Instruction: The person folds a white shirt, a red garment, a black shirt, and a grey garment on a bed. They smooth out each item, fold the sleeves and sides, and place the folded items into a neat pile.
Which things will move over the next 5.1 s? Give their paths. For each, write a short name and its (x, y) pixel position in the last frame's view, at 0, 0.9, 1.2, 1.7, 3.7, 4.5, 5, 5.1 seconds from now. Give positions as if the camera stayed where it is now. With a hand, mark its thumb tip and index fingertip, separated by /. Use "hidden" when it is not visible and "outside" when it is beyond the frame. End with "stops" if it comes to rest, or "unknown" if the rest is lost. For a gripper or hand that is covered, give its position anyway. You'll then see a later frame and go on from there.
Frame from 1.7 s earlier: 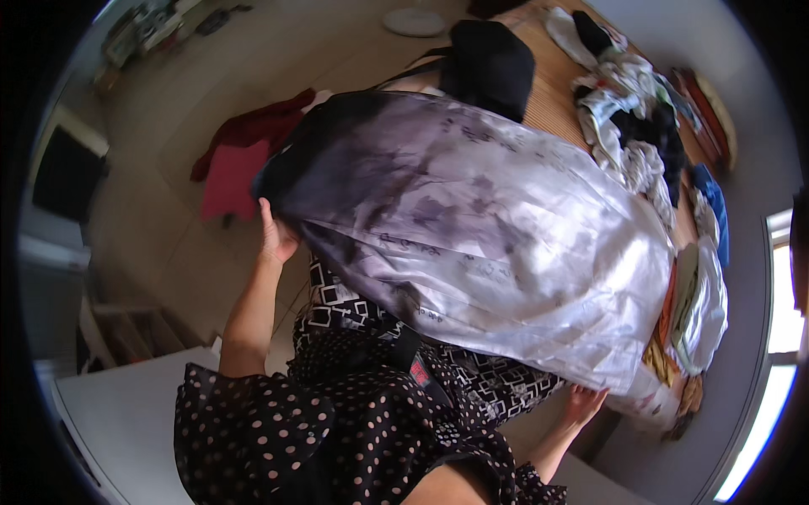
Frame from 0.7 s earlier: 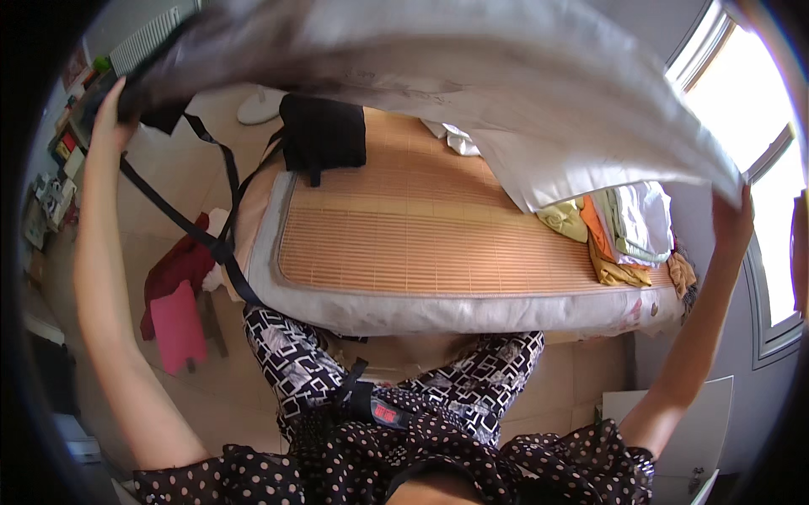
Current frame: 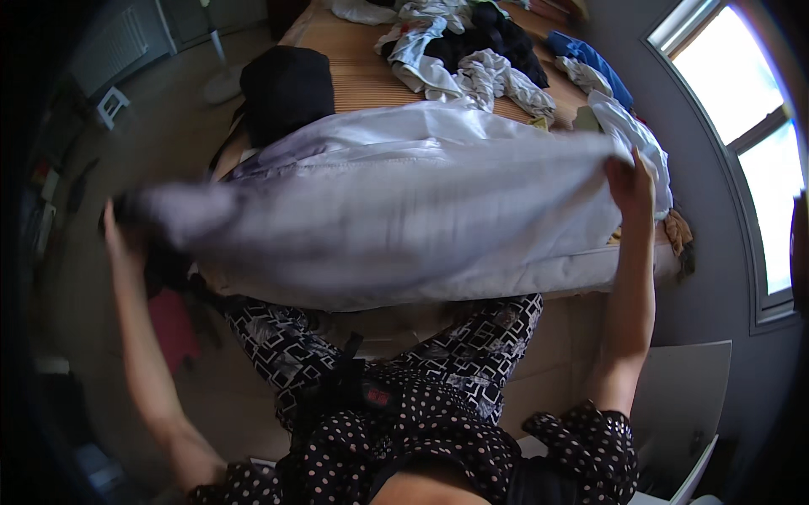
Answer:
grey and white satin skirt with black ties: (398, 208) (360, 163) (358, 166) (406, 169) (345, 177) (406, 173) (417, 175) (420, 175)
left hand: (111, 201)/(137, 190) (183, 228)/(210, 234) (182, 231)/(179, 235) (376, 202)/(386, 192) unknown
right hand: (632, 152)/(620, 148) (525, 224)/(524, 204) (522, 224)/(522, 204) (517, 223)/(520, 204) (417, 92)/(443, 43) (645, 85)/(637, 91) (536, 164)/(538, 153) (565, 208)/(569, 200)

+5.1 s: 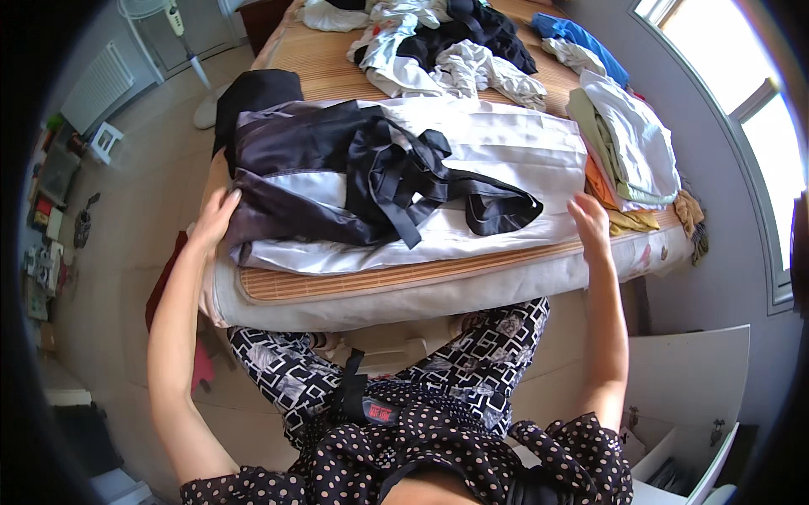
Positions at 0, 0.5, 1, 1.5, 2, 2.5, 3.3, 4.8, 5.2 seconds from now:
grey and white satin skirt with black ties: (411, 183) (400, 211) (392, 223) (409, 222) (377, 230) (447, 190) (441, 203) (405, 209) (399, 212)
left hand: (235, 191)/(231, 188) (225, 247)/(246, 245) (242, 261)/(266, 256) (251, 247)/(276, 241) (192, 244)/(214, 233) (496, 247)/(503, 211) (367, 157)/(351, 135) (320, 217)/(328, 210) (311, 215)/(322, 206)
right hand: (569, 203)/(574, 194) (457, 226)/(461, 189) (404, 282)/(386, 226) (461, 259)/(441, 228) (392, 246)/(397, 213) (562, 276)/(567, 263) (498, 218)/(511, 191) (500, 186)/(481, 189) (480, 202)/(474, 204)

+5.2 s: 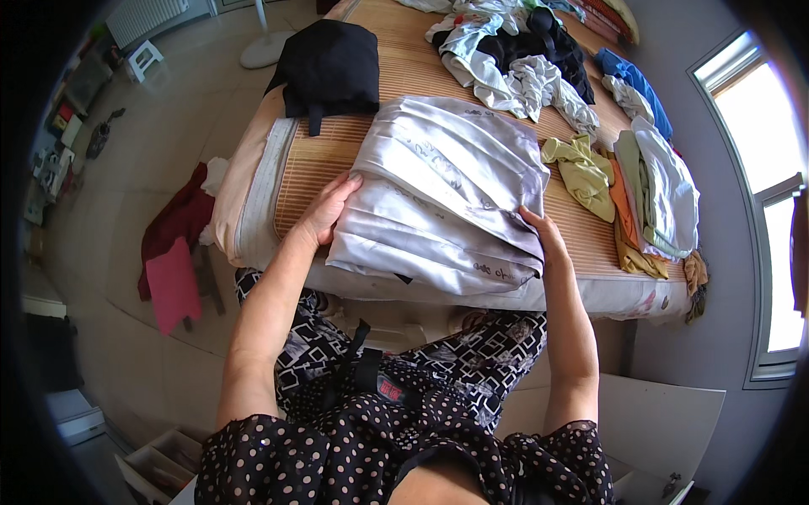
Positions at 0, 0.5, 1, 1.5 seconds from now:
left hand: (361, 176)/(370, 170) (360, 207)/(354, 170) (349, 129)/(339, 78) (349, 97)/(345, 71)
right hand: (521, 207)/(513, 207) (527, 208)/(512, 208) (516, 215)/(512, 212) (500, 213)/(497, 208)

